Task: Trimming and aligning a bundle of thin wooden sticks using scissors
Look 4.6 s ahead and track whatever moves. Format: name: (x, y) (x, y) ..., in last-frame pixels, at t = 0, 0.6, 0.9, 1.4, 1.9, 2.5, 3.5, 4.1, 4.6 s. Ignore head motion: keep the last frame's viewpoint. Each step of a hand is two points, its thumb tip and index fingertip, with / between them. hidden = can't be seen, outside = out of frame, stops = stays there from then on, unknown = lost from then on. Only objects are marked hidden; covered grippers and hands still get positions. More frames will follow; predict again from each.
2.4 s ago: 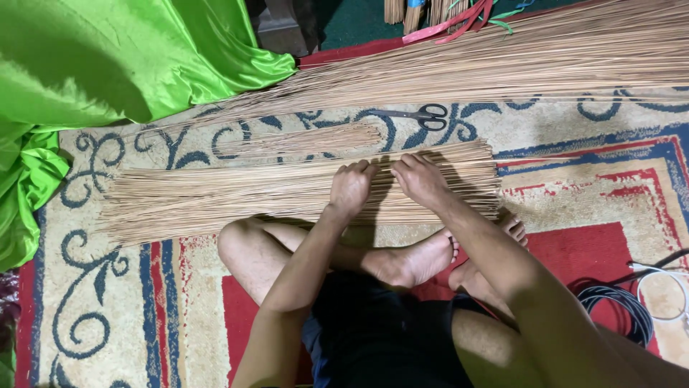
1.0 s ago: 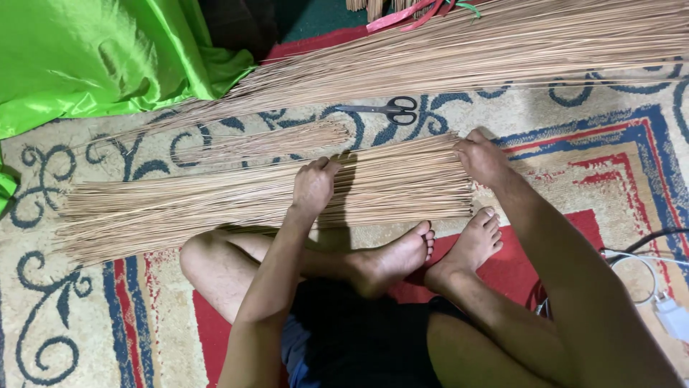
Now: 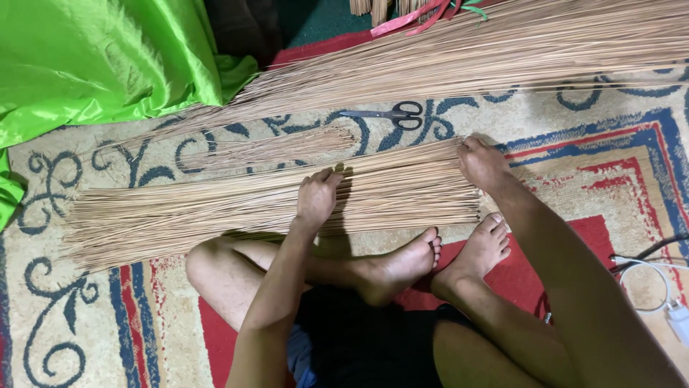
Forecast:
long thin wooden stick: (253, 182) (236, 187) (228, 193) (236, 187) (256, 177) (243, 185) (240, 190) (259, 187) (299, 175)
left hand: (339, 180)/(341, 180) (324, 176)/(324, 173) (316, 176)/(318, 173) (320, 175)/(320, 171) (345, 171)/(348, 169) (357, 171)/(362, 174) (350, 179)/(354, 180) (351, 181)/(359, 179) (338, 183)/(345, 180)
right hand: (458, 160)/(462, 157) (451, 150)/(445, 147) (447, 136)/(440, 130) (439, 134)/(457, 118) (435, 143)/(442, 133) (385, 170)/(378, 155) (371, 176)/(371, 173) (374, 177)/(373, 174) (386, 175)/(384, 173)

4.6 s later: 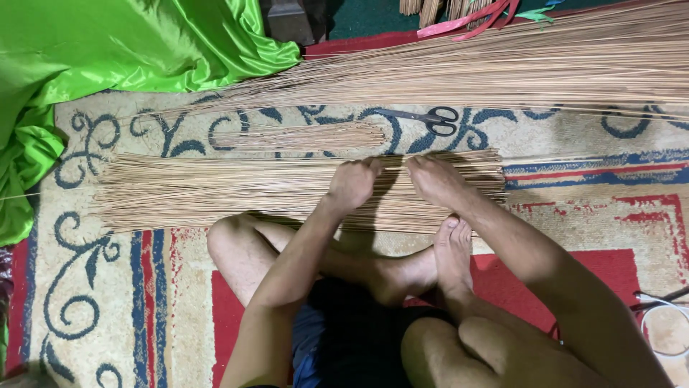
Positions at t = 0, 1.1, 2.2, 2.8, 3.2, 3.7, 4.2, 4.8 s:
black-handled scissors: (423, 117) (423, 117) (423, 117) (423, 117) (423, 117) (423, 117) (426, 121) (402, 119)
long thin wooden stick: (328, 167) (398, 165) (447, 171) (483, 163) (514, 173) (510, 178) (504, 176) (497, 179)
left hand: (366, 180)/(374, 178) (358, 183)/(366, 177) (380, 183)/(390, 179) (355, 178)/(365, 168) (384, 179)/(383, 171) (371, 162)/(370, 152) (368, 159)/(368, 150) (370, 145)/(371, 135)
right hand: (415, 179)/(413, 176) (432, 181)/(431, 176) (408, 183)/(405, 181) (433, 174)/(426, 170) (419, 176)/(416, 181) (412, 168)/(410, 179) (443, 135)/(446, 124) (423, 137)/(435, 121)

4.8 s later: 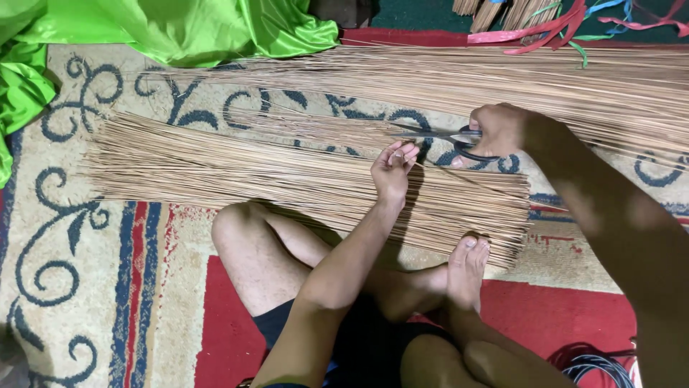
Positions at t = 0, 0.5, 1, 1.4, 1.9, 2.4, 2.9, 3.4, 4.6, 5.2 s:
black-handled scissors: (446, 136) (433, 141) (428, 142) (423, 144) (412, 145) (411, 145) (432, 130) (466, 141) stops
long thin wooden stick: (527, 212) (529, 209) (527, 213) (520, 218) (515, 214) (514, 215) (516, 209) (528, 207) (530, 205) (481, 187)
left hand: (398, 152)/(401, 142) (406, 153)/(410, 144) (403, 155)/(411, 149) (400, 158)/(406, 151) (404, 158)/(412, 150) (403, 158)/(410, 151) (391, 160)/(395, 150) (381, 161)/(384, 151) (369, 177)/(368, 175) (372, 186)/(378, 180)
right hand: (461, 157)/(474, 141) (444, 161)/(466, 148) (441, 164)/(457, 143) (439, 160)/(451, 142) (423, 161)/(439, 139) (423, 164)/(441, 139) (454, 148)/(461, 138) (453, 150)/(455, 152) (455, 194)/(454, 196) (454, 190)/(452, 190)

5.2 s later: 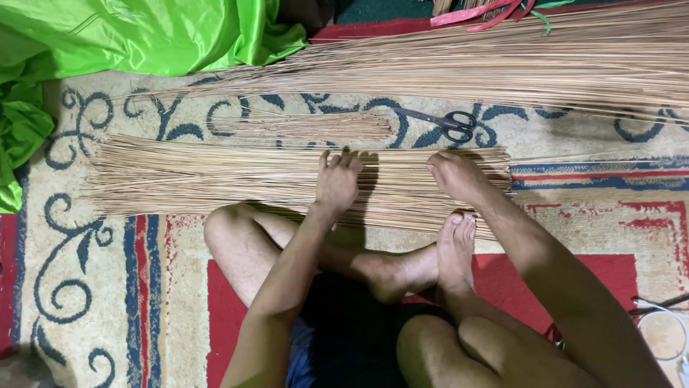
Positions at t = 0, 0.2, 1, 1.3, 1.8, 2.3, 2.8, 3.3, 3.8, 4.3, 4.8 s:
long thin wooden stick: (458, 163) (433, 164) (340, 175) hidden hidden hidden hidden hidden hidden hidden hidden
left hand: (351, 175)/(357, 169) (361, 179)/(365, 169) (385, 186)/(387, 179) (350, 177)/(354, 175) (350, 178)/(353, 179) (355, 178)/(353, 176) (339, 170)/(335, 163) (282, 163)/(283, 149) (297, 166)/(297, 155) (306, 155)/(302, 152) (310, 145)/(301, 144)
right hand: (432, 170)/(431, 169) (423, 175)/(422, 173) (408, 179)/(408, 180) (431, 176)/(427, 173) (444, 179)/(442, 175) (447, 179)/(446, 174) (433, 176)/(432, 168) (379, 167)/(378, 151) (366, 181)/(369, 151) stops

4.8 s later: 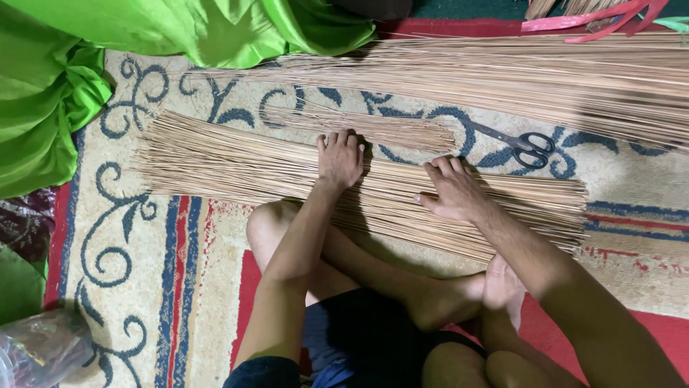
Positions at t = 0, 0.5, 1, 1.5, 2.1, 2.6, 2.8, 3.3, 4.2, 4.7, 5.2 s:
long thin wooden stick: hidden hidden hidden hidden (394, 83) (373, 139) (366, 154) (357, 159) (330, 160) hidden hidden
left hand: (363, 147)/(353, 145) (384, 118)/(381, 112) (396, 90)/(398, 90) (397, 92)/(399, 91) (406, 94)/(407, 91) (426, 160)/(431, 160) (424, 169)/(430, 170) (417, 178)/(414, 177) (439, 186)/(443, 186) (470, 187)/(474, 189) (470, 192)/(478, 191)
right hand: (418, 200)/(427, 166) (421, 195)/(431, 162) (431, 191)/(440, 162) (432, 190)/(442, 162) (441, 189)/(449, 163) (458, 166)/(463, 142) (459, 172)/(459, 167) (487, 183)/(485, 177) (500, 191)/(497, 185) (578, 213)/(574, 202) (584, 220)/(579, 212)

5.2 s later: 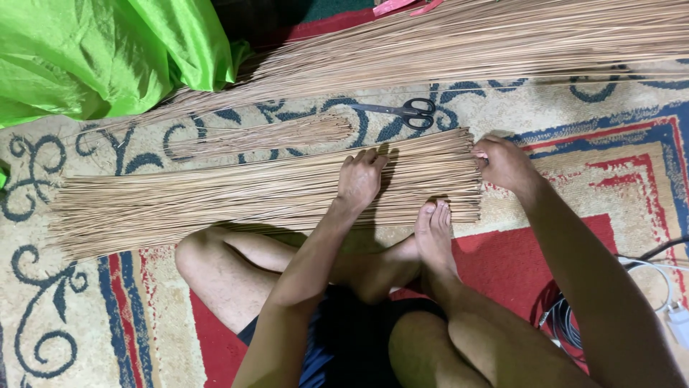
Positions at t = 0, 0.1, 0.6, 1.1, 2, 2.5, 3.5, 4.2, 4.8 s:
long thin wooden stick: hidden hidden (247, 178) (235, 171) (233, 174) (236, 176) (287, 173) (329, 172) (372, 163)
left hand: (377, 166)/(385, 163) (377, 166)/(384, 164) (360, 161)/(364, 160) (343, 153)/(351, 151) (346, 162)/(349, 164) (346, 161)/(348, 162) (340, 177)/(348, 175) (345, 182)/(356, 174) (334, 180)/(341, 175)
right hand: (480, 162)/(474, 156) (478, 161)/(473, 155) (477, 149)/(472, 138) (458, 130)/(464, 123) (449, 134)/(462, 124) (452, 134)/(469, 121) (394, 174)/(394, 171) (392, 177)/(388, 176) (401, 171)/(397, 168)

